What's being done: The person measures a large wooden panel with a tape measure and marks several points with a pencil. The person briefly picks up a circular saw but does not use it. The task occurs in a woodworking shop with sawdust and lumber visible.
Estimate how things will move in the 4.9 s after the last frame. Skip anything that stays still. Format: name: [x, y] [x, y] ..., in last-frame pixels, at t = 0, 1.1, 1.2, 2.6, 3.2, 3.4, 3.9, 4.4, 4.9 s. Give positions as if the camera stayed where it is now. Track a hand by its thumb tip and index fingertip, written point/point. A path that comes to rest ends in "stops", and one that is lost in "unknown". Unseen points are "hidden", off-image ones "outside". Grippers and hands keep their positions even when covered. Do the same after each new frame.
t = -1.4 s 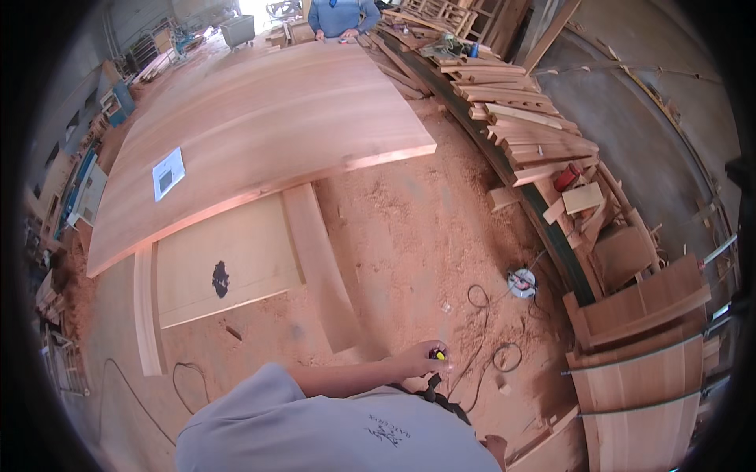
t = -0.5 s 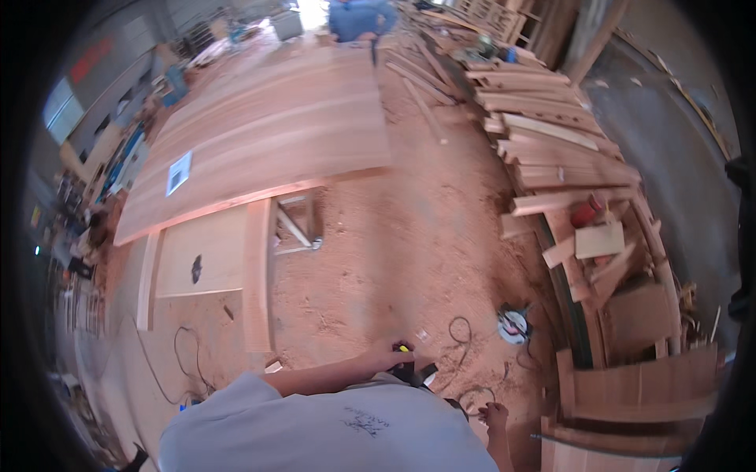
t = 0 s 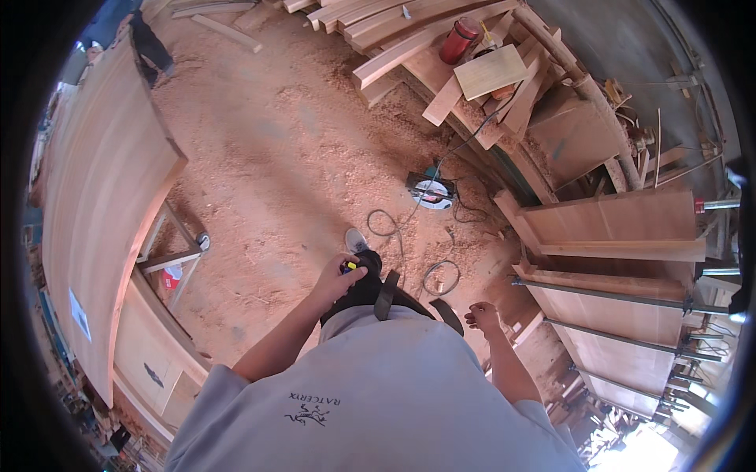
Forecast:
teal circular saw: [432, 191] [432, 191] [432, 191] [456, 216] [460, 242] [412, 234] [192, 237] [105, 196] [104, 189]
blue and yellow tape measure: [348, 267] [395, 267] [395, 267] [382, 253] [388, 275] [382, 291] [246, 298] [139, 282] [119, 258]
left hand: [364, 271]/[359, 264] [398, 271]/[395, 257] [398, 271]/[396, 257] [389, 262]/[389, 252] [399, 273]/[397, 274] [380, 276]/[381, 266] [231, 284]/[236, 269] [127, 268]/[128, 251] [109, 248]/[112, 237]
right hand: [471, 306]/[469, 306] [460, 197]/[462, 202] [459, 194]/[460, 200] [466, 218]/[468, 221] [484, 233]/[491, 232] [441, 219]/[446, 217] [165, 174]/[177, 168] [83, 142]/[97, 140] [91, 145]/[104, 143]

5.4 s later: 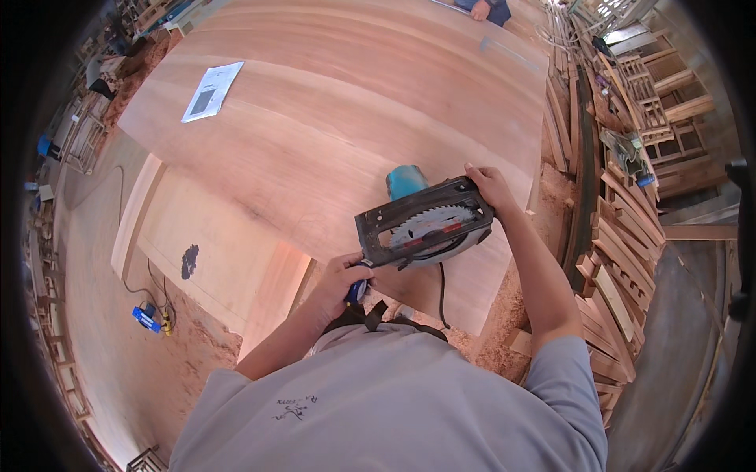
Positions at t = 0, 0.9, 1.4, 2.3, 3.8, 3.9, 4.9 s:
teal circular saw: [425, 222] [423, 219] [417, 220] [429, 219] [541, 421] [540, 427] [600, 346]
blue and yellow tape measure: [357, 290] [343, 207] [347, 207] [354, 210] [490, 381] [494, 386] [579, 327]
left hand: [368, 272]/[377, 262] [360, 194]/[375, 184] [362, 191]/[374, 177] [367, 196]/[378, 179] [499, 378]/[503, 376] [504, 385]/[507, 385] [585, 330]/[585, 329]
right hand: [467, 164]/[464, 183] [492, 218]/[479, 223] [484, 239]/[471, 239] [488, 247]/[481, 245] [543, 434]/[534, 435] [542, 441]/[533, 442] [588, 371]/[584, 370]

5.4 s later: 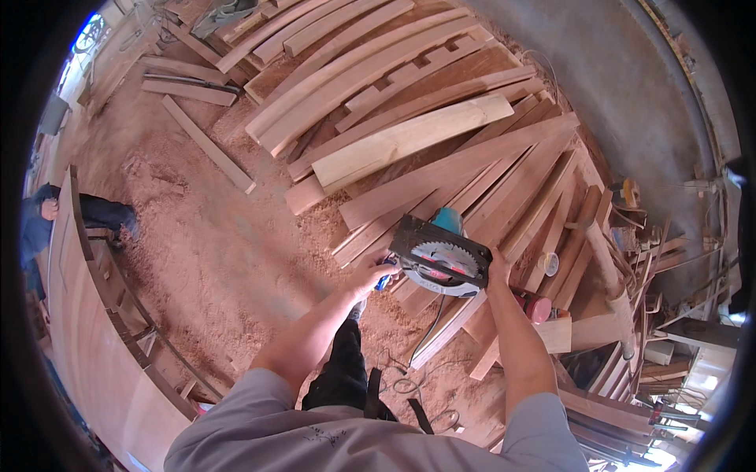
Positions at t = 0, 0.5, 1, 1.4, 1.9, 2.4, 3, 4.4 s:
blue and yellow tape measure: [385, 276] [373, 282] [351, 385] [339, 455] outside outside stops
left hand: [398, 268]/[399, 261] [386, 271]/[385, 259] [356, 367]/[361, 367] [332, 447]/[340, 441] outside/[307, 468] outside stops
right hand: [492, 248]/[484, 251] [499, 256]/[494, 257] [396, 357]/[399, 349] [348, 397]/[351, 389] [318, 412]/[323, 406] [347, 413]/[353, 409] [382, 426]/[388, 424] [397, 411]/[410, 409]

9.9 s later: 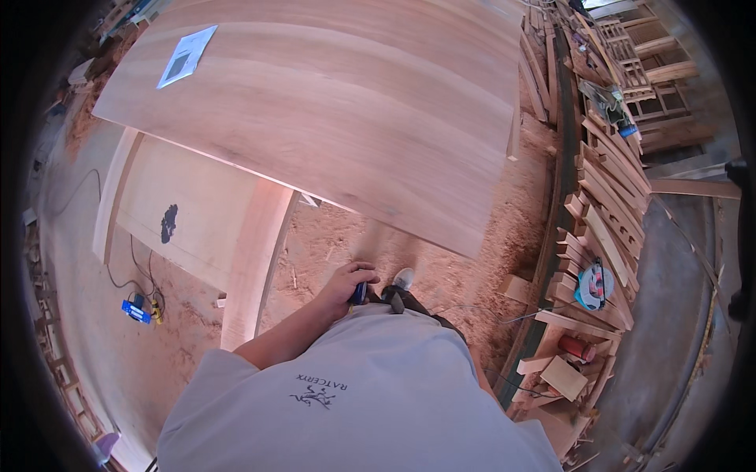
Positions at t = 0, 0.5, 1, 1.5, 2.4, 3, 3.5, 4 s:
blue and yellow tape measure: [359, 293] [354, 289] [357, 297] [409, 281] [302, 236] [275, 198] [289, 186] [284, 186]
red pencil: hidden hidden hidden [447, 257] [476, 248] [476, 246] [478, 227] [445, 208]
left hand: [373, 273]/[374, 268] [360, 260]/[371, 265] [369, 281]/[381, 270] [419, 294]/[420, 255] [323, 245]/[314, 243] [305, 190]/[288, 190] [311, 176]/[297, 176] [313, 176]/[297, 174]
right hand: [454, 343]/[454, 348] [470, 330]/[464, 331] [476, 314]/[473, 318] [421, 277]/[422, 265] [459, 238]/[459, 240] [451, 238]/[454, 240] [449, 221]/[456, 221] [423, 221]/[425, 206]

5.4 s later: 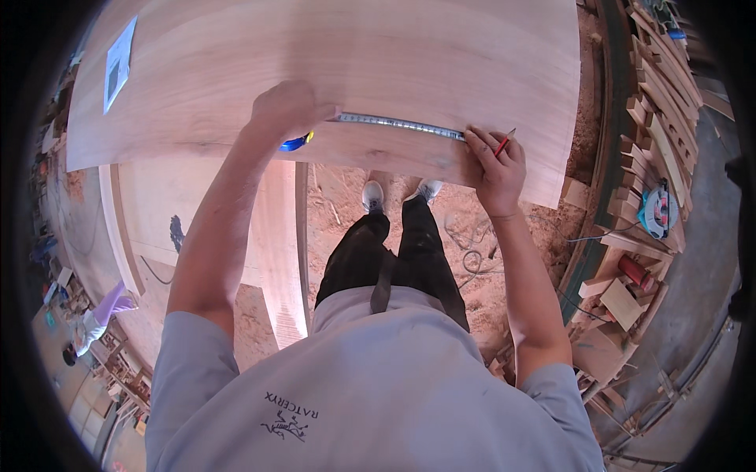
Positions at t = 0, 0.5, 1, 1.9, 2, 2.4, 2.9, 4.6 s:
red pencil: [503, 144] [503, 145] [507, 146] [508, 148] [508, 148] [509, 149] [513, 148] [505, 94]
left hand: [338, 110]/[306, 115] [337, 115]/[302, 120] [333, 114]/[304, 117] [336, 113]/[326, 109] [336, 113]/[325, 109] [335, 109]/[324, 99] [333, 110]/[321, 103] [338, 110]/[304, 113]
right hand: [474, 151]/[469, 134] [477, 155]/[470, 138] [475, 154]/[470, 140] [475, 155]/[470, 139] [474, 154]/[470, 140] [474, 154]/[470, 141] [473, 151]/[471, 140] [495, 87]/[484, 84]

